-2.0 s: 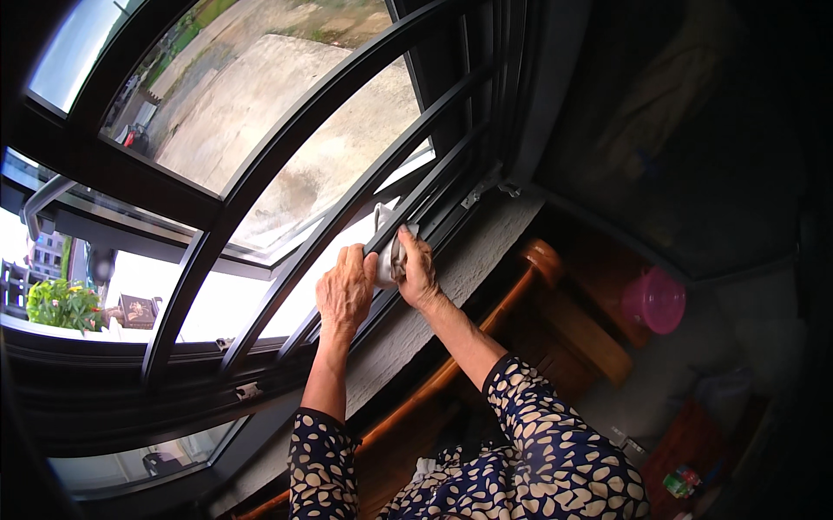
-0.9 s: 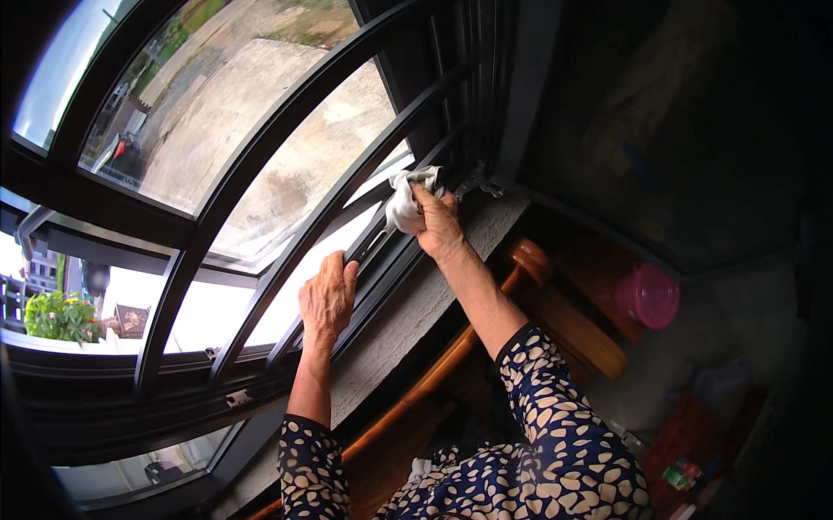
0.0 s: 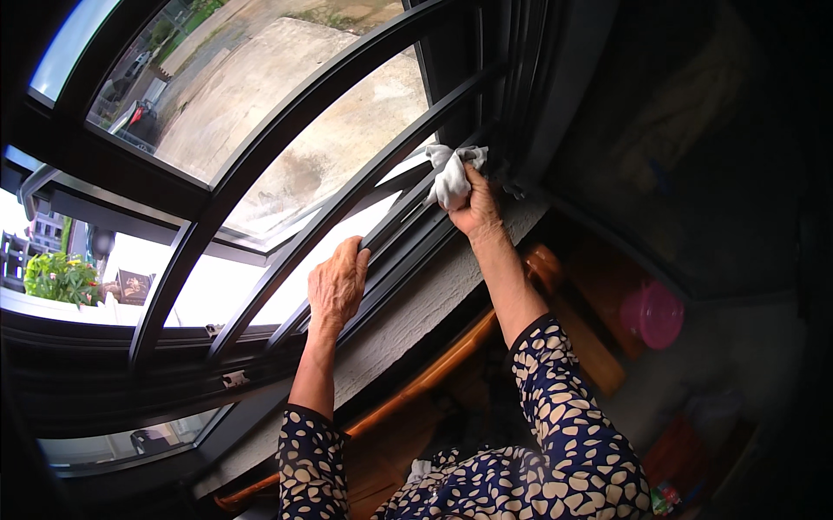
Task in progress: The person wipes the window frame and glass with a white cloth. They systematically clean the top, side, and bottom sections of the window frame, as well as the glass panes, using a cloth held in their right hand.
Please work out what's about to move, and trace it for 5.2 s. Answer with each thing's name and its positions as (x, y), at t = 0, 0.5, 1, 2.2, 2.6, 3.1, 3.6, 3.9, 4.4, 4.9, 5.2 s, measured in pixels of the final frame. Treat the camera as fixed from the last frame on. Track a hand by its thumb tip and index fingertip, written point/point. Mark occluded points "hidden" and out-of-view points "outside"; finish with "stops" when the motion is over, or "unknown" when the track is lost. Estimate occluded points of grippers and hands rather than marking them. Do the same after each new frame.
white cloth: (450, 174) (446, 207) (456, 84) (442, 90) (334, 190) (433, 98) (310, 221) (382, 142) (482, 69) (386, 167) (377, 239)
left hand: (367, 252)/(357, 243) (361, 287)/(357, 270) (293, 261)/(270, 272) (300, 259)/(276, 270) (306, 257)/(277, 267) (303, 260)/(276, 269) (308, 257)/(279, 267) (300, 256)/(273, 273) stops
right hand: (459, 163)/(457, 158) (461, 194)/(460, 181) (441, 81)/(457, 60) (447, 106)/(432, 83) (345, 197)/(323, 183) (441, 118)/(422, 87) (323, 208)/(315, 195) (387, 146)/(392, 123) (475, 61)/(493, 50) (383, 146)/(385, 142) (374, 215)/(369, 205)

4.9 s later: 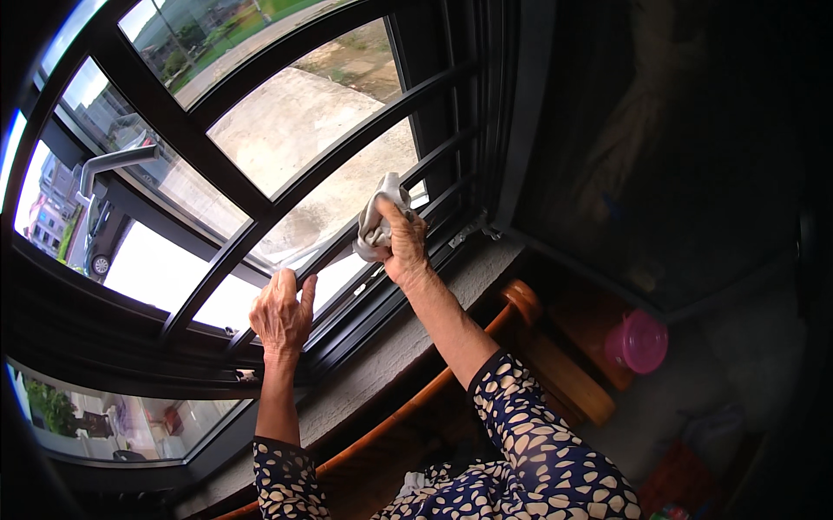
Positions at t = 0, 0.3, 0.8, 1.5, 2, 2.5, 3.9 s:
white cloth: (381, 217) (373, 273) (458, 189) (318, 314) (314, 330) (280, 311) (313, 264)
left hand: (313, 280)/(291, 293) (310, 282)/(289, 293) (312, 285)/(291, 294) (242, 404)/(211, 413) (201, 373)/(157, 383) (200, 377)/(159, 384) (199, 372)/(164, 376)
right hand: (379, 201)/(381, 198) (371, 254)/(368, 246) (445, 190)/(464, 181) (325, 316)/(317, 296) (324, 325)/(317, 317) (283, 309)/(287, 291) (326, 258)/(316, 248)

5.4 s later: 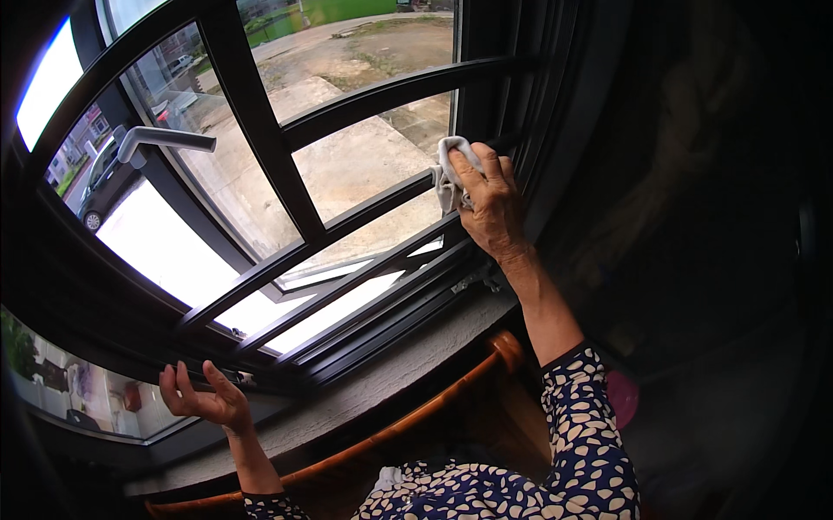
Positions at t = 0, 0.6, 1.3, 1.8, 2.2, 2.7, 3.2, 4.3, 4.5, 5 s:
white cloth: (452, 168) (465, 162) (421, 180) (484, 147) (388, 195) (417, 183) (341, 225) (318, 232) (272, 256) (233, 286)
left hand: (206, 365)/(180, 366) (232, 325)/(205, 302) (231, 330)/(200, 306) (236, 334)/(202, 308) unknown
right hand: (460, 191)/(450, 152) (473, 177)/(468, 141) (437, 190)/(423, 160) (489, 158)/(491, 126) (395, 216)/(395, 170) (415, 200)/(411, 170) (359, 238)/(339, 204) (338, 263)/(312, 224) (286, 278)/(269, 249) (241, 293)/(234, 271)

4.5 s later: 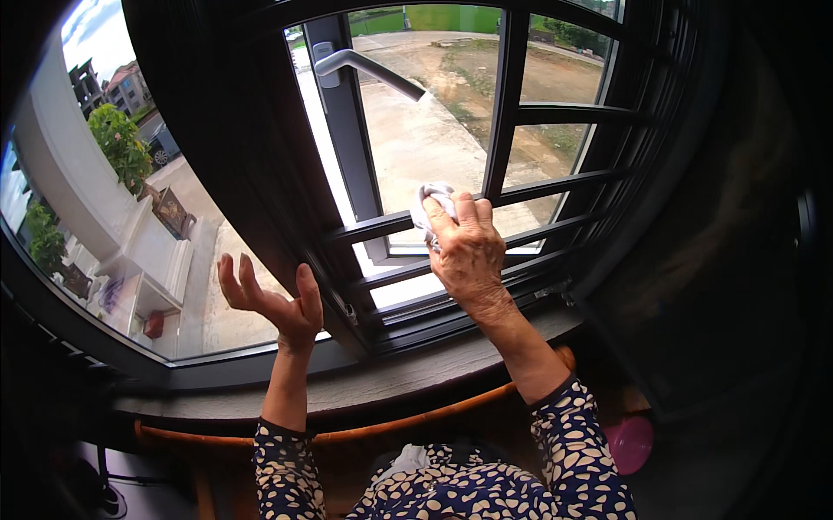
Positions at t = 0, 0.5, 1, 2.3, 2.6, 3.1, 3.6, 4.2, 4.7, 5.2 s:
white cloth: (431, 211) (386, 225) (417, 221) (254, 121) (293, 192) (341, 278) (275, 154) (299, 120) (276, 103) (269, 149)
right hand: (435, 233)/(432, 203) (389, 235)/(394, 212) (410, 240)/(434, 202) (251, 174)/(261, 89) (285, 236)/(293, 168) (330, 310)/(340, 262) (289, 198)/(273, 128) (297, 166)/(296, 103) (275, 128)/(294, 56) (261, 188)/(270, 118)

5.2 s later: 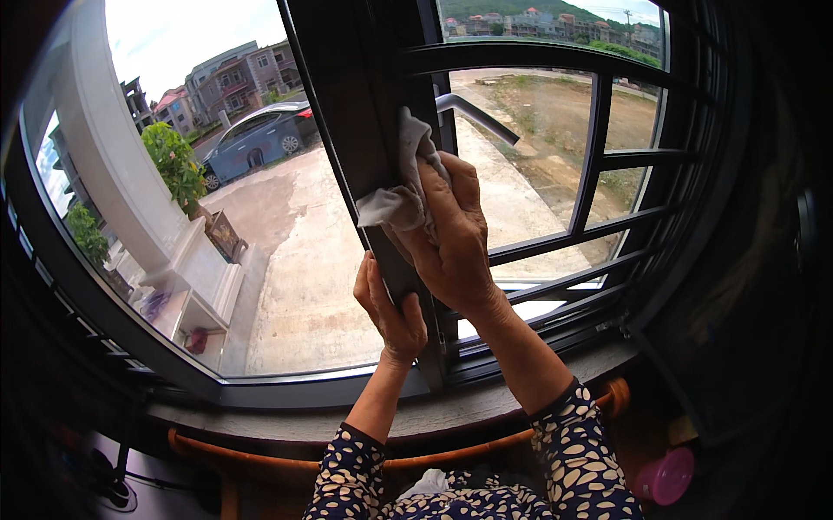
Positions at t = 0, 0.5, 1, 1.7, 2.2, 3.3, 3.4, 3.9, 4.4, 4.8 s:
white cloth: (406, 179) (405, 72) (479, 52) (459, 69) (400, 64) (561, 64) (577, 62) (613, 64) (656, 84) (687, 100)
left hand: (410, 292)/(371, 262) (417, 290)/(368, 260) (414, 294)/(367, 261) (414, 295)/(365, 263) (419, 292)/(371, 263) (400, 299)/(356, 267) (398, 298)/(353, 267) (427, 284)/(420, 265) (440, 269)/(438, 252) (441, 271)/(438, 259)
right hand: (393, 214)/(412, 152) (423, 110)/(411, 60) (490, 73)/(482, 25) (459, 81)/(466, 33) (404, 122)/(397, 55) (567, 70)/(567, 45) (576, 86)/(583, 41) (615, 86)/(620, 55) (653, 96)/(665, 66) (691, 98)/(695, 82)

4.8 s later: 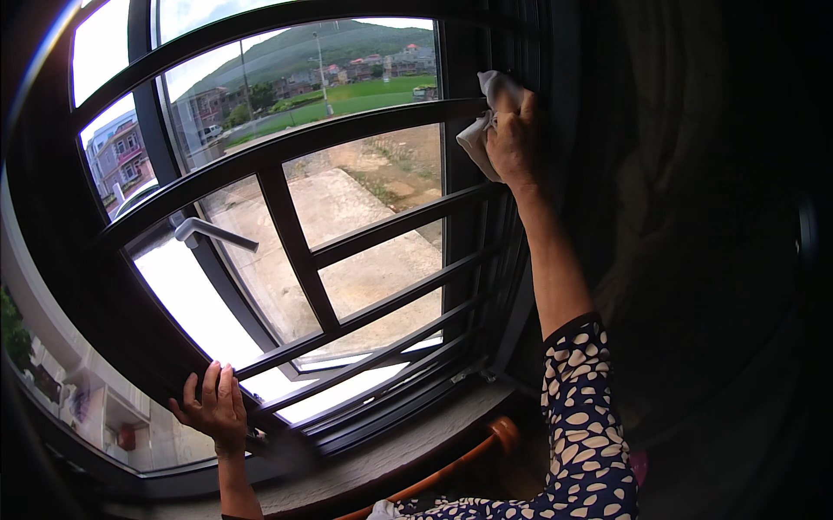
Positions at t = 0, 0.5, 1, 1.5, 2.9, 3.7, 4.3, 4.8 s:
white cloth: (491, 117) (433, 135) (268, 151) (478, 125) (481, 204) (343, 259) (397, 234) (351, 320)
left hand: (230, 378)/(225, 368) (241, 380)/(236, 373) (239, 381)/(235, 372) (239, 383)/(233, 372) stops
right hand: (497, 112)/(502, 89) (442, 124)/(448, 93) (280, 186)/(257, 135) (480, 119)/(485, 87) (486, 203)/(480, 176) (348, 269)/(332, 238) (400, 246)/(399, 219) (360, 332)/(352, 308)

